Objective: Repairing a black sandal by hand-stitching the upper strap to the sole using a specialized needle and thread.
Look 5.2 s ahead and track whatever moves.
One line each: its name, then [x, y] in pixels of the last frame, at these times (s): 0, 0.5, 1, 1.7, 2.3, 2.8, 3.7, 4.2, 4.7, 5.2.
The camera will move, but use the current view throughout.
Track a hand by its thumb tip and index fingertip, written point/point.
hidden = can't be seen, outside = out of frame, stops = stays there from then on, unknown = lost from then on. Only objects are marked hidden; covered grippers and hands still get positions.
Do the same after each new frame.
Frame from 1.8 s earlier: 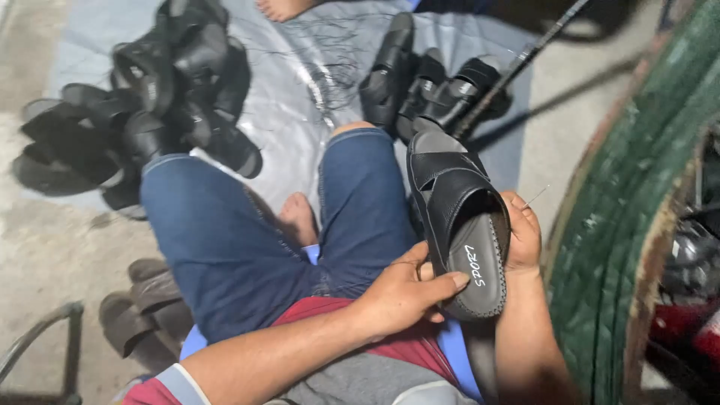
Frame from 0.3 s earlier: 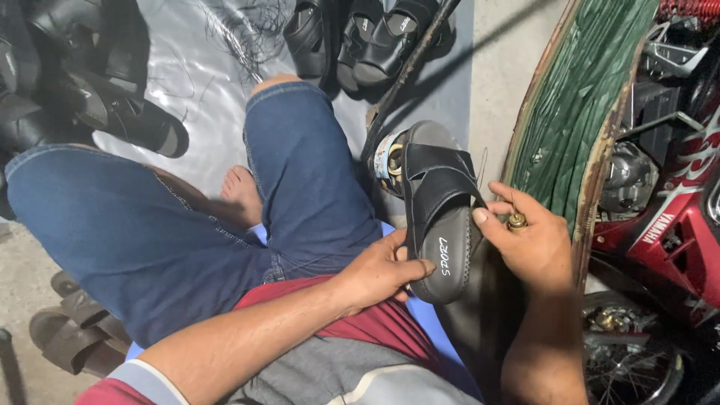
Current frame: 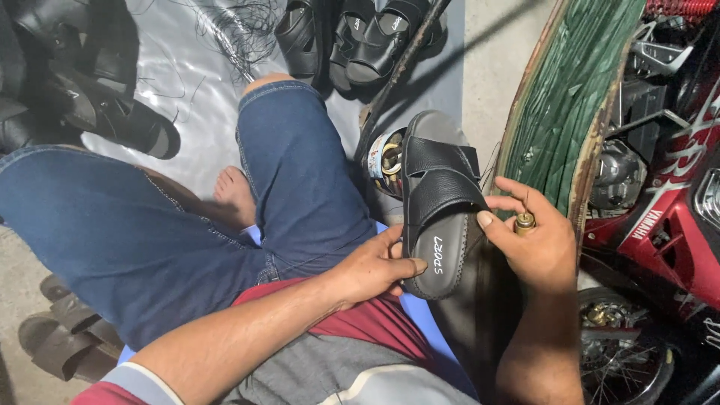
black cross-strap sandal: [439, 205] [433, 206] [430, 211] [382, 211] [217, 253] [69, 281] [91, 277] outside hidden [180, 389]
brass-handled stitching awl: [524, 220] [515, 215] [508, 211] [473, 218] [333, 266] [402, 234] [393, 252] [400, 260] [412, 273] [432, 295]
black stitching thread: [489, 174] [481, 169] [474, 173] hidden hidden hidden hidden hidden hidden hidden
left hand: [426, 269]/[424, 235] [422, 266]/[419, 234] [420, 265]/[417, 238] [345, 256]/[365, 231] [175, 328]/[191, 283] [54, 398]/[71, 320] [83, 382]/[58, 304] outside unknown
right hand: [484, 214]/[499, 180] [476, 215]/[491, 179] [470, 215]/[487, 181] [436, 226]/[431, 184] [297, 268]/[294, 258] [367, 235]/[356, 215] [377, 234]/[386, 233] [482, 109]/[490, 80] unknown

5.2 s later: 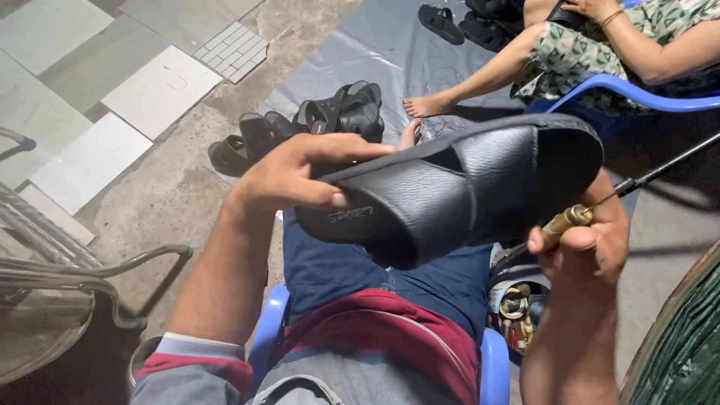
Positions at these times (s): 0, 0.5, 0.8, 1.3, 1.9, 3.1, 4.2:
black cross-strap sandal: [452, 189] [469, 163] [441, 232] [446, 206] [413, 229] [421, 216] [418, 207]
brass-handled stitching awl: [566, 223] [547, 185] hidden hidden hidden [438, 237] hidden
left hand: [345, 204]/[388, 154] [412, 229]/[434, 221] [349, 273]/[359, 275] [222, 230]/[235, 227] [411, 266]/[411, 233] [424, 249]/[424, 237] [426, 244]/[426, 234]
right hand: [573, 228]/[552, 156] [525, 161]/[563, 122] [458, 190]/[467, 168] [468, 158]/[471, 139] [418, 185]/[419, 173] [457, 250]/[442, 236] [447, 244]/[440, 233]

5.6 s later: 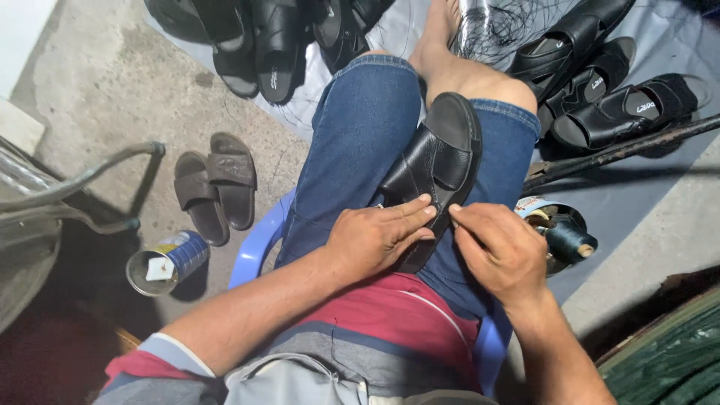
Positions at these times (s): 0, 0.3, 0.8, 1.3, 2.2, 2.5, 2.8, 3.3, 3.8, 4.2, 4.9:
black cross-strap sandal: [436, 174] [438, 181] [449, 167] [442, 174] [431, 177] [431, 172] [434, 163] [428, 179] [456, 181] [435, 175] [428, 183]
brass-handled stitching awl: hidden hidden hidden hidden [496, 231] [492, 225] [457, 225] [569, 229] [481, 221] [489, 222] hidden
black stitching thread: hidden hidden hidden hidden hidden hidden hidden hidden [427, 223] [358, 186] [274, 140]
left hand: [427, 231]/[435, 213] [417, 228]/[417, 218] [449, 226]/[460, 221] [423, 206]/[426, 185] [417, 229]/[427, 196] [412, 227]/[427, 195] [420, 221]/[421, 193] [395, 220]/[377, 223] [425, 253]/[436, 241] [422, 205]/[432, 194] [208, 100]/[199, 93]
right hand: [458, 220]/[452, 210] [458, 226]/[455, 215] [456, 229]/[451, 222] [456, 226]/[451, 213] [462, 222]/[463, 217] [465, 216]/[457, 223] [433, 219]/[428, 207] [554, 212]/[594, 180] [458, 211]/[456, 202] [459, 208]/[454, 204] [493, 237]/[476, 206]

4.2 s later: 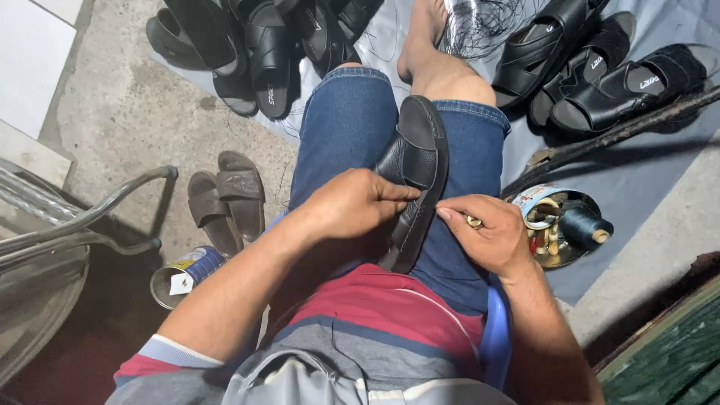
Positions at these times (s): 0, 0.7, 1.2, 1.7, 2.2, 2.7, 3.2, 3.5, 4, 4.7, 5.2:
black cross-strap sandal: [414, 180] [404, 189] [411, 183] [412, 180] [409, 173] [405, 172] [406, 171] [405, 170] [407, 167] [415, 177] [412, 183]
brass-handled stitching awl: [472, 222] hidden hidden hidden hidden hidden hidden hidden hidden hidden [491, 220]
black stitching thread: [332, 198] [258, 160] [312, 179] [317, 187] [308, 186] [308, 184] [309, 184] [308, 180] hidden hidden hidden
left hand: [404, 210]/[415, 199] [193, 131]/[186, 124] [410, 222]/[408, 202] [412, 224]/[415, 216] [416, 220]/[421, 214] [413, 221]/[417, 215] [414, 220]/[418, 216] [409, 222]/[412, 218] [408, 223]/[418, 220] [417, 210]/[424, 200] [397, 230]/[402, 199]
right hand: [442, 210]/[436, 206] [470, 237]/[451, 208] [456, 229]/[438, 213] [457, 230]/[437, 212] [457, 221]/[440, 208] [452, 222]/[439, 212] [449, 218]/[437, 211] [447, 219]/[435, 211] [450, 221]/[436, 210] [474, 236]/[451, 211] [460, 218]/[462, 213]

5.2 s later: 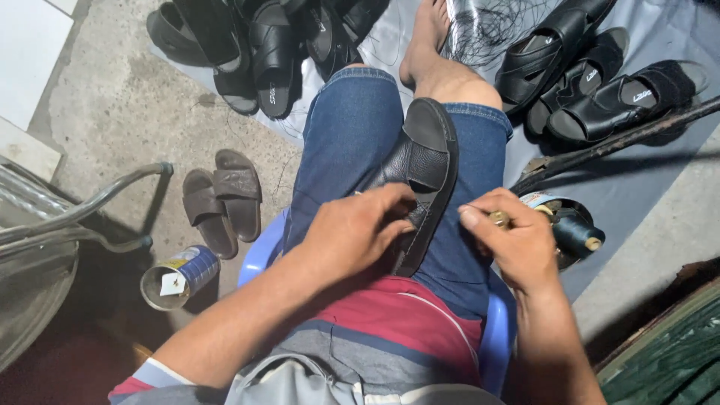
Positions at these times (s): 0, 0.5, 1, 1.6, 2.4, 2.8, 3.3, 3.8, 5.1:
black cross-strap sandal: [422, 180] [423, 176] [417, 187] [420, 183] [409, 190] [420, 178] [422, 173] [421, 166] [427, 176]
brass-handled stitching awl: [497, 219] [463, 219] [487, 223] [485, 221] [446, 210] [442, 207] hidden hidden hidden
left hand: [406, 227]/[411, 196] [405, 214]/[407, 187] [379, 227]/[366, 234] [418, 214]/[420, 200] [215, 154]/[224, 130] [421, 218]/[422, 211] [426, 214]/[427, 208] [424, 215]/[428, 207] [422, 207]/[427, 192]
right hand: [466, 217]/[468, 212] [452, 212]/[446, 207] [476, 208]/[483, 187] [452, 207]/[446, 202] [469, 232]/[447, 207] [466, 223]/[447, 210] [456, 226]/[442, 207] [451, 215]/[444, 210] [454, 219]/[443, 205]

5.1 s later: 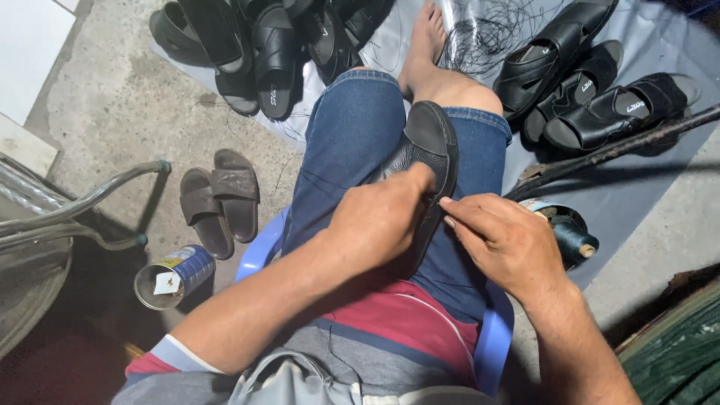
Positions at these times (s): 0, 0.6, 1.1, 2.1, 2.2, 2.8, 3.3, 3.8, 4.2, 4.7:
black cross-strap sandal: [428, 174] [420, 188] [420, 174] [422, 180] [420, 183] [425, 171] [417, 190] [421, 179] [419, 171] [422, 165]
brass-handled stitching awl: hidden [503, 220] [436, 226] [482, 216] [483, 219] [467, 226] [445, 206] [442, 205] hidden hidden
left hand: [422, 205]/[427, 190] [397, 215]/[395, 189] [402, 221]/[404, 190] [423, 248]/[410, 195] [426, 230]/[411, 198] [382, 211]/[396, 207] [400, 213]/[401, 194] [425, 212]/[424, 207] stops
right hand: [453, 218]/[443, 203] [465, 217]/[466, 208] [422, 218]/[412, 206] [452, 206]/[446, 199] [452, 205]/[447, 200] [435, 226]/[430, 208] [471, 231]/[446, 204] [466, 224]/[450, 204] [460, 221]/[449, 204] [449, 209]/[443, 202]

